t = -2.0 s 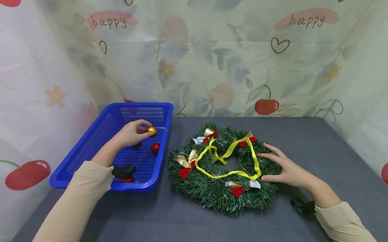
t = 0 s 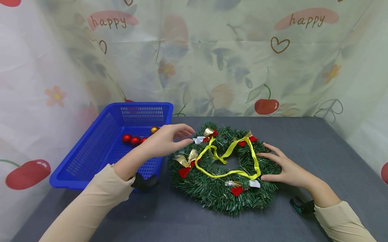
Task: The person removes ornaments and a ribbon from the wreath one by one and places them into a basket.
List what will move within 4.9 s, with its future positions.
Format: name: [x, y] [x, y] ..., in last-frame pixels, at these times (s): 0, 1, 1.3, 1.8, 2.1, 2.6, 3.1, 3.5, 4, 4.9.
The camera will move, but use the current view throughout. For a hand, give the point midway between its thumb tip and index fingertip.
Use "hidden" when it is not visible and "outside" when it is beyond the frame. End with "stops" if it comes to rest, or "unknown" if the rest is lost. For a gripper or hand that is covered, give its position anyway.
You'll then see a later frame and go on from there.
yellow ribbon: [231, 149] [231, 149] [231, 149] [230, 150] [230, 149] [230, 149] [229, 150] [227, 150] [225, 148] [221, 142]
left hand: [194, 138] [213, 144] [214, 146] [213, 148] [213, 148] [214, 147] [216, 144] [213, 140] [207, 136] [189, 124]

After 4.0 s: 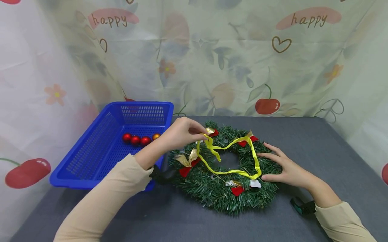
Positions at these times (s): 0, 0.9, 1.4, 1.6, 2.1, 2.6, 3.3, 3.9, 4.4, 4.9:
yellow ribbon: [226, 148] [221, 141] [214, 135] [210, 132] [193, 133] [183, 125] [167, 115] [134, 109] [123, 107] [127, 120]
left hand: [208, 136] [190, 124] [179, 116] [175, 113] [167, 108] [155, 97] [129, 81] [102, 68] [89, 68] [98, 85]

